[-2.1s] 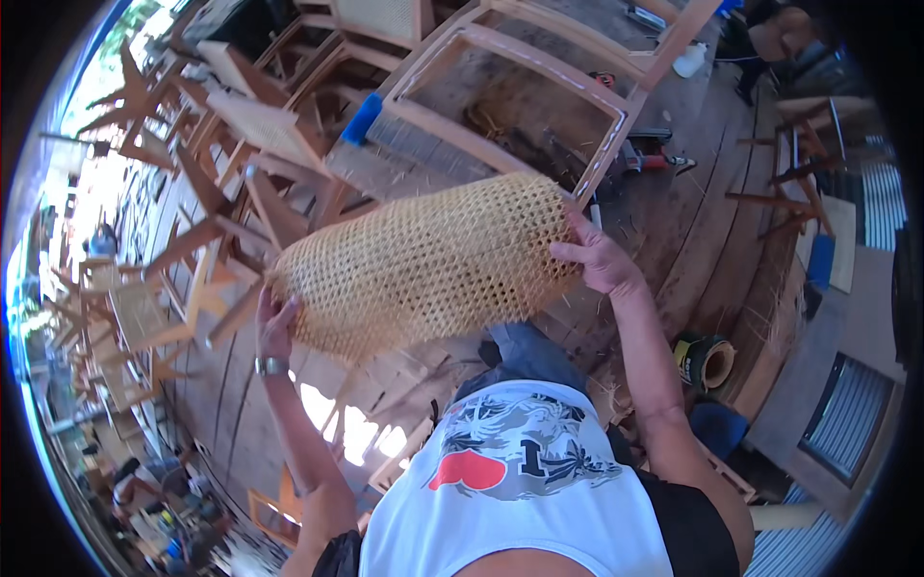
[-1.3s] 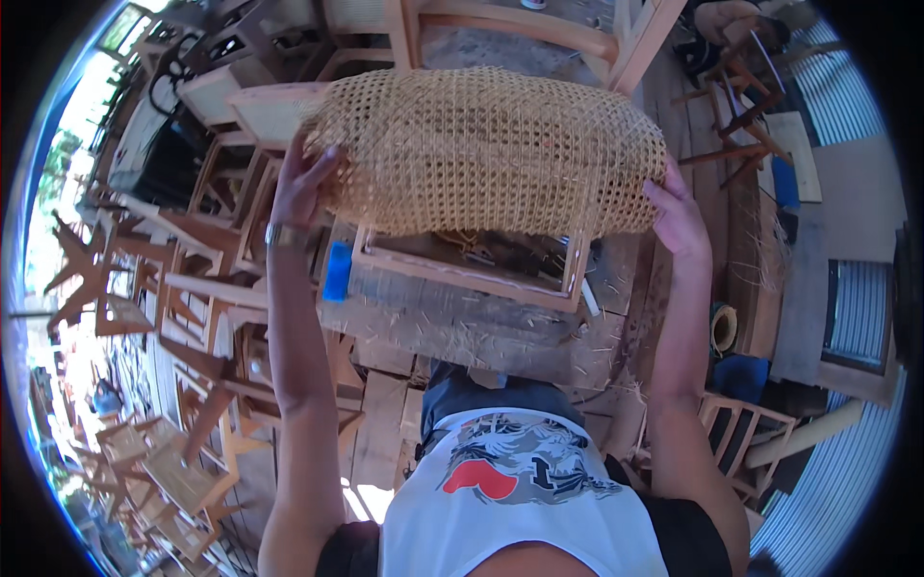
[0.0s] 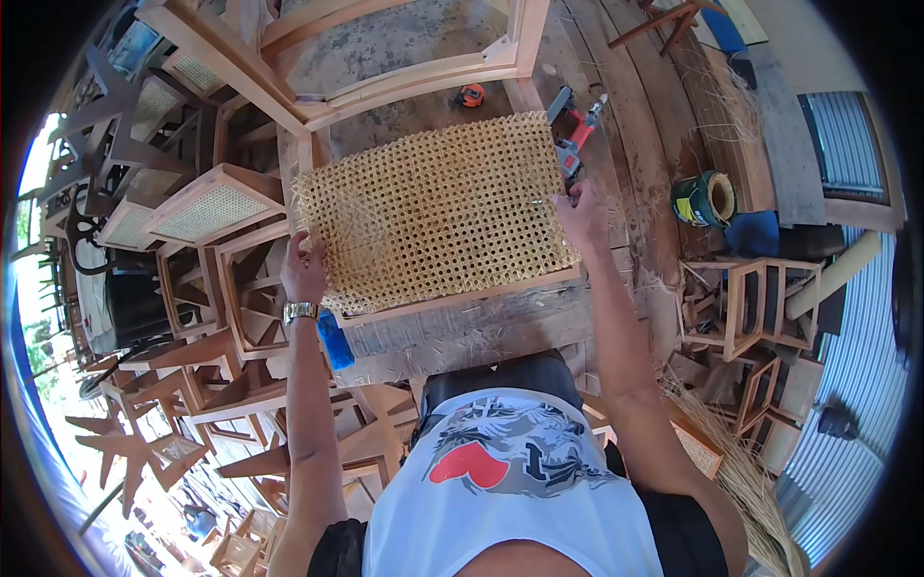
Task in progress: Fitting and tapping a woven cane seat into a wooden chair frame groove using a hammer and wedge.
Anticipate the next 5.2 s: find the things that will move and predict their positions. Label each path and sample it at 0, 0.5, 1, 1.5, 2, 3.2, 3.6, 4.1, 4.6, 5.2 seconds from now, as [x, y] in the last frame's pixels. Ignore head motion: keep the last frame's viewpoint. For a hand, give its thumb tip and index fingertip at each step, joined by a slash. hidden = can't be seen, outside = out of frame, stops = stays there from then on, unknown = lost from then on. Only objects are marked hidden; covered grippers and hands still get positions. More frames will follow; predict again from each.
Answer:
left hand: [321, 242]/[304, 232] [324, 254]/[303, 239] [339, 250]/[317, 242] [342, 253]/[321, 249] [321, 256]/[301, 241] [322, 267]/[307, 256] [326, 267]/[310, 256] [323, 267]/[307, 255] [330, 265]/[311, 247] [415, 290]/[340, 258]
right hand: [554, 196]/[574, 191] [563, 198]/[571, 197] [579, 199]/[582, 195] [587, 223]/[589, 225] [562, 231]/[573, 236] [562, 237]/[571, 239] [562, 236]/[574, 237] [567, 232]/[578, 235] [562, 228]/[575, 231] [556, 240]/[577, 233]

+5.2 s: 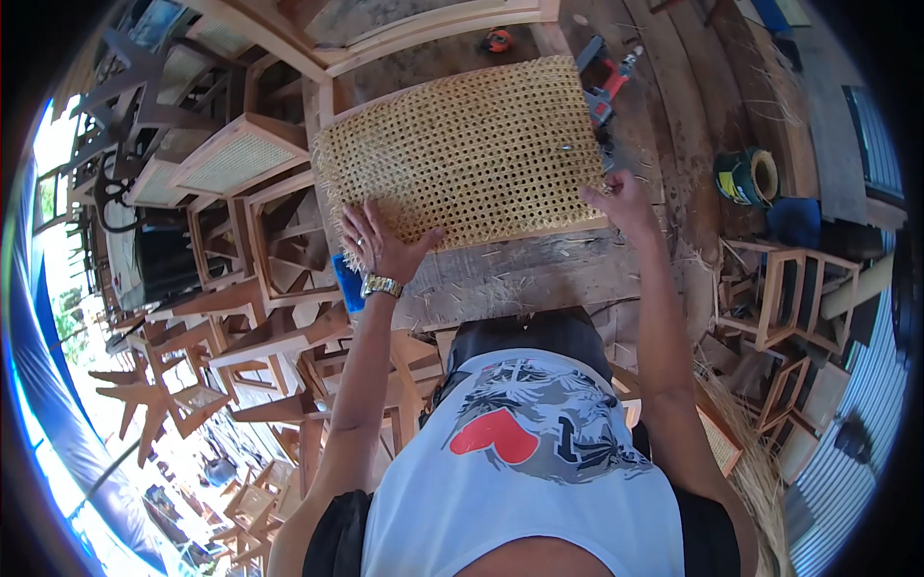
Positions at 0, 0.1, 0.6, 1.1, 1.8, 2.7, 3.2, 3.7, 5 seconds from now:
woven cane webbing sheet: [461, 157] [458, 159] [457, 160] [455, 161] [457, 158] [467, 162] [442, 165] [442, 161] [463, 164]
left hand: [434, 235]/[358, 202] [435, 233]/[360, 198] [438, 233]/[374, 204] [485, 223]/[410, 204] [480, 229]/[415, 202] [477, 230]/[416, 202] [459, 229]/[424, 202] [436, 203]/[409, 186] [322, 206]/[323, 210]
right hand: [583, 189]/[607, 184] [576, 196]/[609, 185] [580, 194]/[608, 181] [579, 192]/[609, 181] [576, 202]/[601, 191] [519, 201]/[527, 160] [528, 203]/[533, 158] [534, 205]/[538, 160] [508, 222]/[520, 170]

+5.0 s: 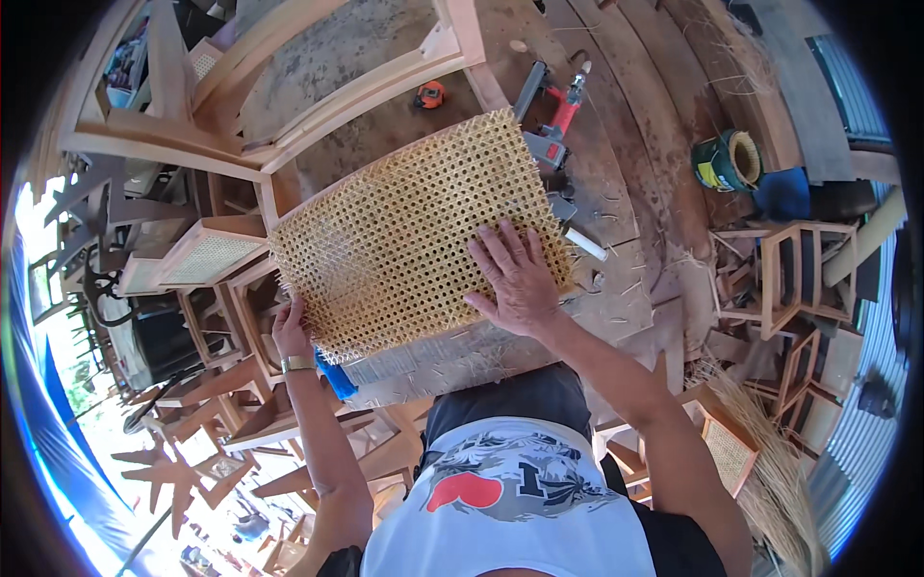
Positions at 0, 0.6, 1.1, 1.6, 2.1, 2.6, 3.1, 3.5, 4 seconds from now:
woven cane webbing sheet: [419, 238] [415, 237] [414, 239] [418, 239] [419, 237] [414, 241] [400, 246] [386, 245] [389, 240]
left hand: [293, 298]/[296, 301] [286, 300]/[290, 304] [289, 297]/[293, 301] [292, 296]/[295, 300] [291, 295]/[295, 301] [294, 297]/[296, 300] [313, 288]/[314, 288] [335, 288]/[312, 286] [331, 289]/[313, 291]

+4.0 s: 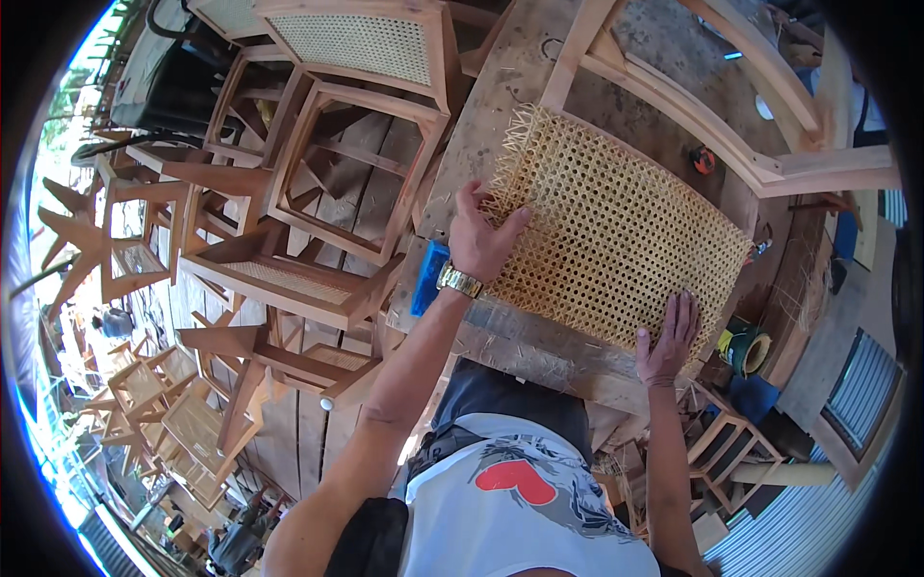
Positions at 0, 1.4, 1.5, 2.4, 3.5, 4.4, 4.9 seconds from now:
woven cane webbing sheet: [616, 231] [611, 235] [611, 235] [610, 236] [612, 235] [609, 240] [597, 250]
left hand: [524, 211]/[485, 188] [504, 196]/[492, 197] [505, 197]/[493, 198] [505, 200]/[492, 203] [509, 198]/[492, 201] [500, 204]/[531, 175] [493, 225]/[515, 173]
right hand: [645, 326]/[676, 294] [702, 306]/[715, 313] [703, 309]/[717, 320] [709, 311]/[713, 320] [713, 308]/[716, 317] [708, 314]/[713, 322] [693, 312]/[698, 317]

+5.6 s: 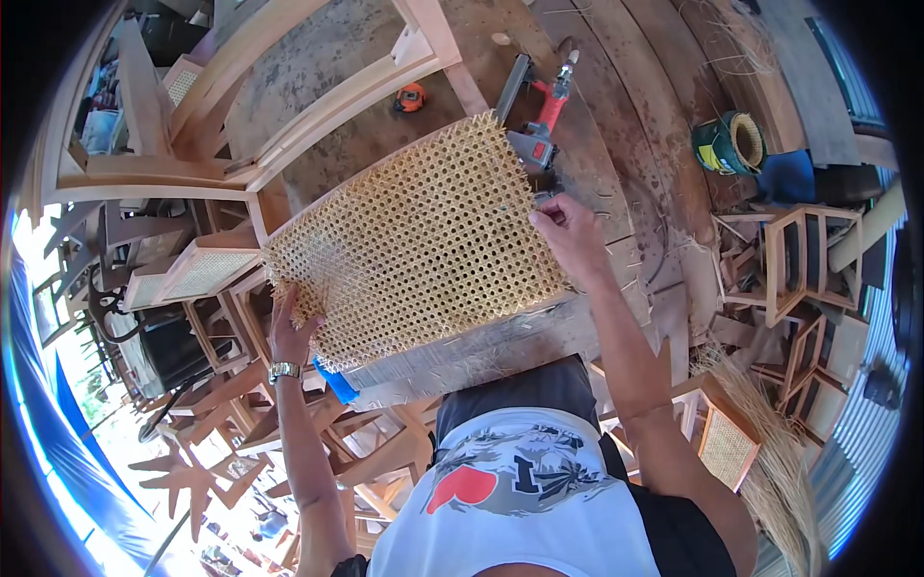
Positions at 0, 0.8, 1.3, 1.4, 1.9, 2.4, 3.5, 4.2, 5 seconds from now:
left hand: [318, 323]/[293, 283] [307, 327]/[283, 289] [311, 322]/[286, 285] [314, 322]/[288, 284] [321, 316]/[294, 279] [323, 315]/[295, 277] [334, 305]/[309, 268] [339, 304]/[313, 266] [328, 295]/[318, 298]
right hand: [532, 215]/[540, 215] [523, 216]/[532, 214] [538, 226]/[505, 194] [542, 228]/[500, 198] [541, 211]/[510, 189] [543, 207]/[513, 185] [554, 205]/[537, 171] [565, 199]/[549, 165] [579, 183]/[581, 175]

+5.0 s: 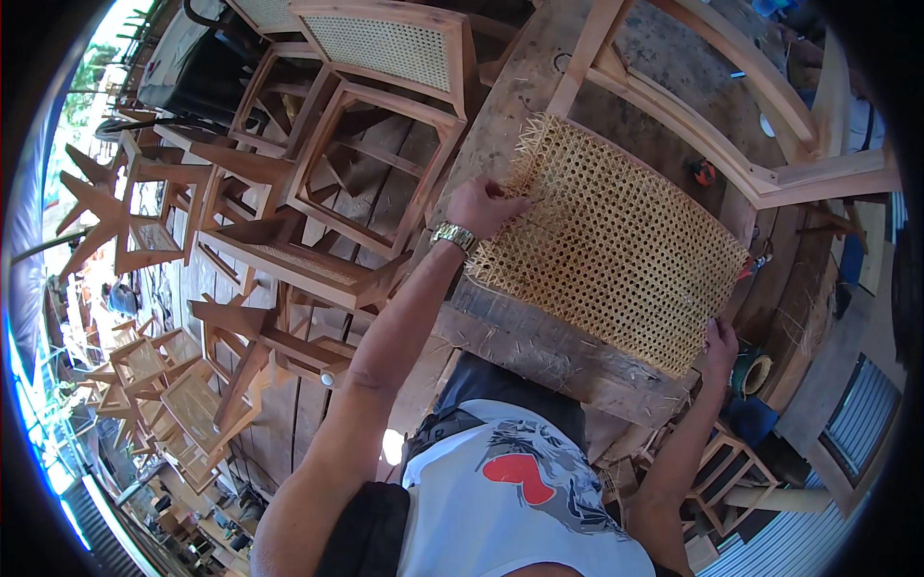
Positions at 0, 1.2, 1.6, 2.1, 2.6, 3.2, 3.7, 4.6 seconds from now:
woven cane webbing sheet: [609, 241] [595, 252] [608, 247] [608, 251] [609, 248] [615, 252] [622, 254] [631, 251]
left hand: [527, 207]/[494, 192] [499, 202]/[479, 193] [496, 189]/[477, 180] [495, 191]/[477, 180] [498, 191]/[472, 170] [510, 201]/[545, 176] [550, 221]/[558, 173] [624, 195]/[574, 142]
right hand: [711, 321]/[711, 316] [691, 312]/[696, 316] [696, 311]/[696, 314] [695, 311]/[695, 315] [699, 309]/[700, 314] [704, 319]/[735, 301] [701, 317]/[718, 258] [701, 320]/[718, 251]

